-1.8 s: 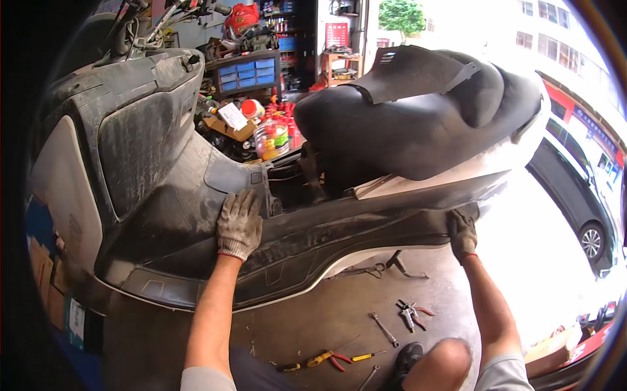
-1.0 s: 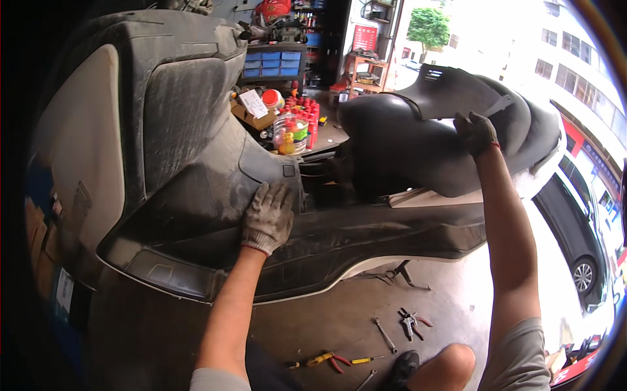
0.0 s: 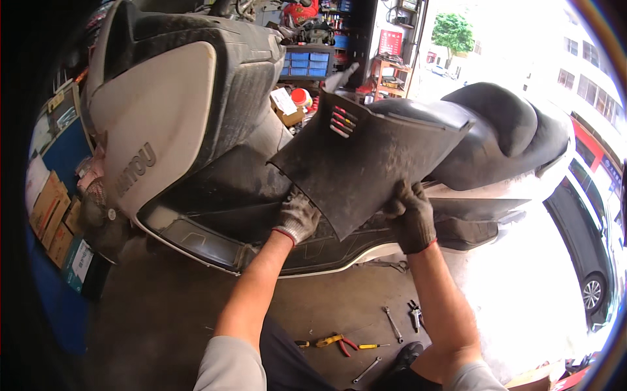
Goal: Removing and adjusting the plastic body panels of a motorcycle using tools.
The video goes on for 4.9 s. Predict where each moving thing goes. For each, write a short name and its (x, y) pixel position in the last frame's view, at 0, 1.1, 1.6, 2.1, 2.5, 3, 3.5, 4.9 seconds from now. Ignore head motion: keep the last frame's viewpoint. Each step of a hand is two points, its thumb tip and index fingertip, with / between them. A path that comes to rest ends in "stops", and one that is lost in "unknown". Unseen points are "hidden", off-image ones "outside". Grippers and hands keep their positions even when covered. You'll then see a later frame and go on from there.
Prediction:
black vented plastic panel: (364, 161) (317, 299) (332, 327) (348, 347) (343, 353) (353, 338) (341, 324) (341, 324)
left hand: (318, 209)/(316, 192) (251, 259)/(253, 253) (215, 309)/(216, 310) (264, 330)/(262, 326) (267, 333)/(264, 329) (251, 330)/(249, 327) (235, 294)/(232, 295) (339, 213)/(323, 182)
right hand: (404, 179)/(400, 174) (372, 312)/(362, 305) (386, 333)/(384, 333) (405, 343)/(402, 339) (401, 353)/(399, 349) (392, 344)/(392, 346) (370, 306)/(372, 301) (361, 191)/(361, 187)

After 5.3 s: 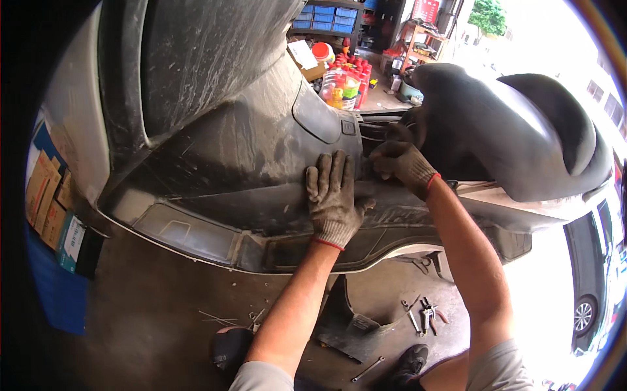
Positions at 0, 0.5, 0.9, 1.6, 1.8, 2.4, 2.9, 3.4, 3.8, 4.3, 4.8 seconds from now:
right hand: (375, 161)/(371, 160) (373, 169)/(367, 166) (371, 166)/(368, 164) (369, 165)/(369, 163) (371, 159)/(376, 155) (364, 153)/(371, 149) (365, 149)/(371, 146) (373, 145)/(378, 141) (370, 153)/(374, 148) (371, 158)/(373, 154) (370, 161)/(373, 156)

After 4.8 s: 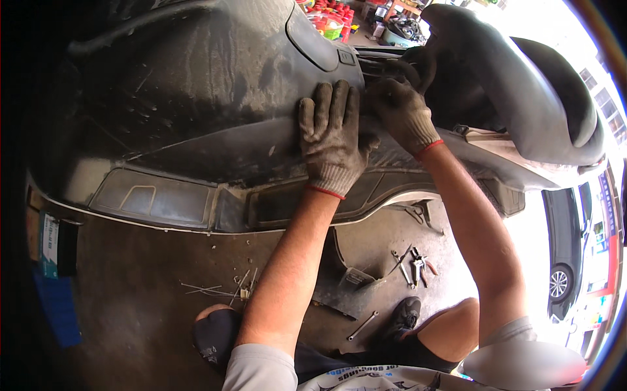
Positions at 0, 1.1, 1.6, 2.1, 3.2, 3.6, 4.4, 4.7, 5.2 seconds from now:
long screwdriver with black and yellow handle: hidden hidden hidden (258, 296) (279, 295) (341, 276) (477, 30) (465, 28) (459, 31)
left hand: (375, 141)/(355, 90) (375, 140)/(357, 90) (370, 129)/(351, 83) (324, 143)/(337, 91) (235, 211)/(235, 196) (264, 210)/(263, 189) (413, 73)/(411, 57) (411, 71)/(403, 59) unknown
right hand: (372, 96)/(373, 91) (372, 97)/(375, 93) (427, 235)/(422, 230) (335, 327)/(332, 322) (298, 302)/(298, 288) (355, 253)/(353, 219) unknown

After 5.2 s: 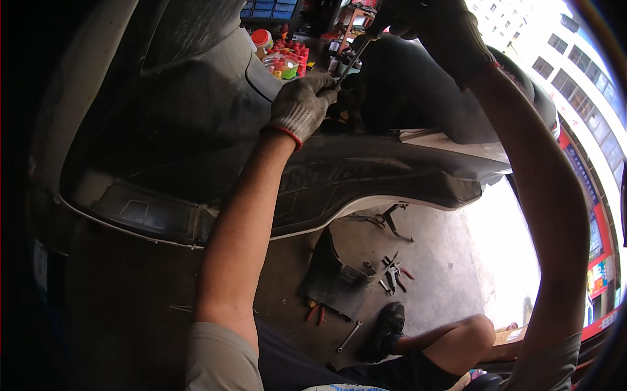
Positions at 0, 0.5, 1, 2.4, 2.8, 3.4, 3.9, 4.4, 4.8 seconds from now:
long screwdriver with black and yellow handle: (358, 55) (357, 50) (352, 50) (338, 63) (336, 59) (341, 58) (344, 57) (345, 57) (334, 61)

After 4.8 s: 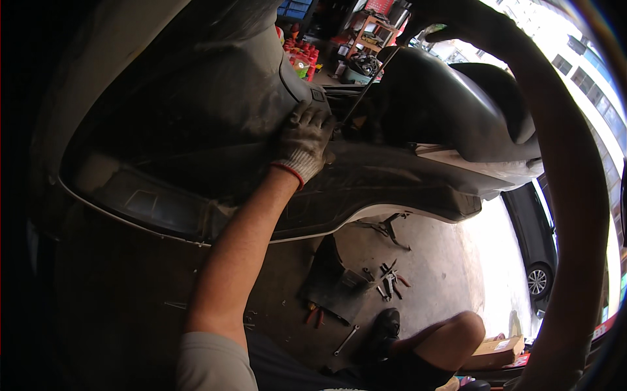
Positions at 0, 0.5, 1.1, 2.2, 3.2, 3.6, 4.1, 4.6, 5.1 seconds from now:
black vented plastic panel: (334, 284) (334, 284) (334, 284) (334, 284) (334, 284) (334, 284) (337, 283) (344, 282) (434, 287)
long screwdriver with black and yellow handle: (380, 71) (390, 72) (399, 70) (399, 75) (408, 88) (426, 252) (269, 314) stops
left hand: (330, 157)/(335, 120) (337, 155)/(343, 118) (344, 154)/(351, 116) (339, 156)/(346, 121) (331, 155)/(335, 120) (349, 141)/(352, 115) (335, 146)/(343, 121) (332, 151)/(336, 116) (346, 104)/(344, 92)
right hand: (413, 6)/(415, 15) (430, 14)/(431, 19) (438, 5)/(433, 9) (443, 21)/(438, 17) (462, 64)/(455, 62) (467, 220)/(459, 211) (345, 304)/(347, 294) (379, 282)/(376, 280) (483, 279)/(488, 269)

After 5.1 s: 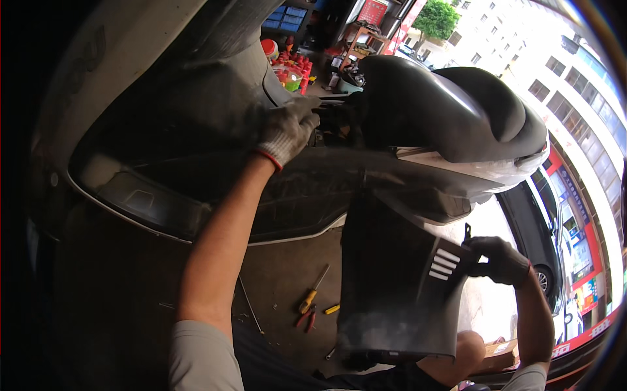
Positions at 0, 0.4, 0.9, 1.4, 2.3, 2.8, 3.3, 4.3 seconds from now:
black vented plastic panel: (402, 279) (341, 158) (348, 118) (340, 108) (343, 118) (353, 123) (350, 120) (361, 121)
left hand: (317, 114)/(316, 103) (268, 58)/(290, 61) (285, 102)/(271, 76) (315, 120)/(301, 105) (297, 133)/(291, 112) (303, 135)/(295, 110) (308, 137)/(301, 117) (311, 138)/(310, 118)
right hand: (464, 274)/(468, 264) (399, 170)/(397, 164) (385, 107)/(383, 108) (369, 94)/(371, 96) (384, 182)/(392, 150) (385, 183)/(398, 156) (387, 162)/(392, 131) (418, 165)/(411, 155)

